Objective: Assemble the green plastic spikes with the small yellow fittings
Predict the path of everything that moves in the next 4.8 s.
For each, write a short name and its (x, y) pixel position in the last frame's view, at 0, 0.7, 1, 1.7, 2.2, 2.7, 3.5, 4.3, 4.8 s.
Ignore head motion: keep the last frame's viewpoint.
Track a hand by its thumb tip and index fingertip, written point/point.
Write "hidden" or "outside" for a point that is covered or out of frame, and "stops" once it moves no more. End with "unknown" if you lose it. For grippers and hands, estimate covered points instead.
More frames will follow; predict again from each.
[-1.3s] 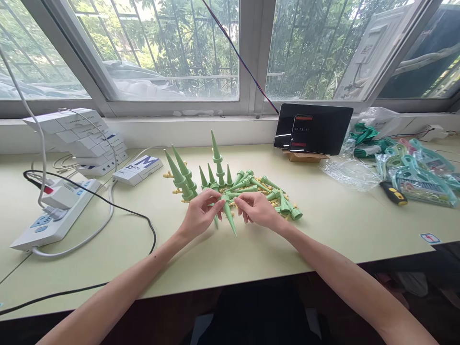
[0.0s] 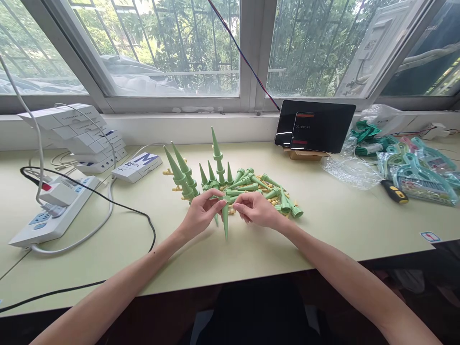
green plastic spike: (225, 219) (225, 219) (225, 219) (225, 212) (228, 210) (229, 212) stops
right hand: (231, 206)/(238, 214) (232, 206)/(242, 216) (231, 208)/(238, 217) (232, 200)/(239, 210) (234, 199)/(235, 205) (236, 200)/(241, 210) (236, 200)/(244, 211) stops

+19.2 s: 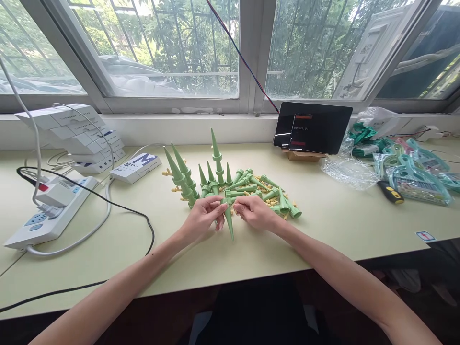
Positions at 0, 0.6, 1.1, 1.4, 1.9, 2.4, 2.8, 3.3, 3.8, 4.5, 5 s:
left hand: (229, 206)/(230, 208) (230, 207)/(230, 209) (229, 208)/(231, 207) (230, 205)/(231, 209) (231, 205)/(232, 206) (230, 204)/(230, 206) (225, 199)/(227, 202) (226, 201)/(223, 207) (230, 210)/(221, 217) (229, 208)/(228, 207) (221, 200)/(220, 204)

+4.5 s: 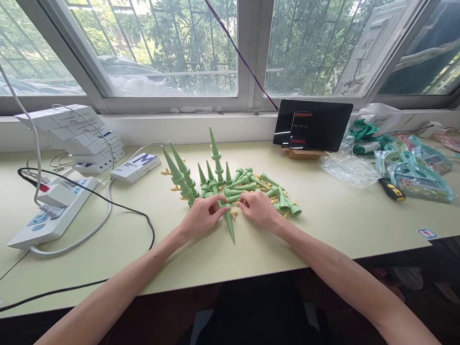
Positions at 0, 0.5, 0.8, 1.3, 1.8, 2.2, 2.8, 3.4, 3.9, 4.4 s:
green plastic spike: (229, 221) (229, 221) (229, 221) (229, 221) (229, 221) (229, 221) (229, 221) (229, 221) (229, 222) (227, 212)
small yellow fitting: hidden hidden hidden hidden hidden (228, 200) (229, 201) (232, 196) (236, 191) (237, 191)
left hand: (228, 207)/(227, 206) (220, 199)/(219, 203) (220, 199)/(219, 203) (223, 201)/(222, 204) (225, 201)/(224, 202) (225, 202)/(226, 204) (226, 205)/(228, 209) (228, 207)/(225, 207) (227, 207)/(223, 209) (223, 200)/(220, 201)
right hand: (240, 202)/(242, 209) (240, 200)/(241, 207) (239, 200)/(240, 206) (238, 203)/(237, 207) (234, 203)/(235, 205) (231, 205)/(231, 206) (231, 203)/(230, 204) (234, 198)/(234, 199) (237, 195)/(235, 196) (240, 192)/(236, 194)

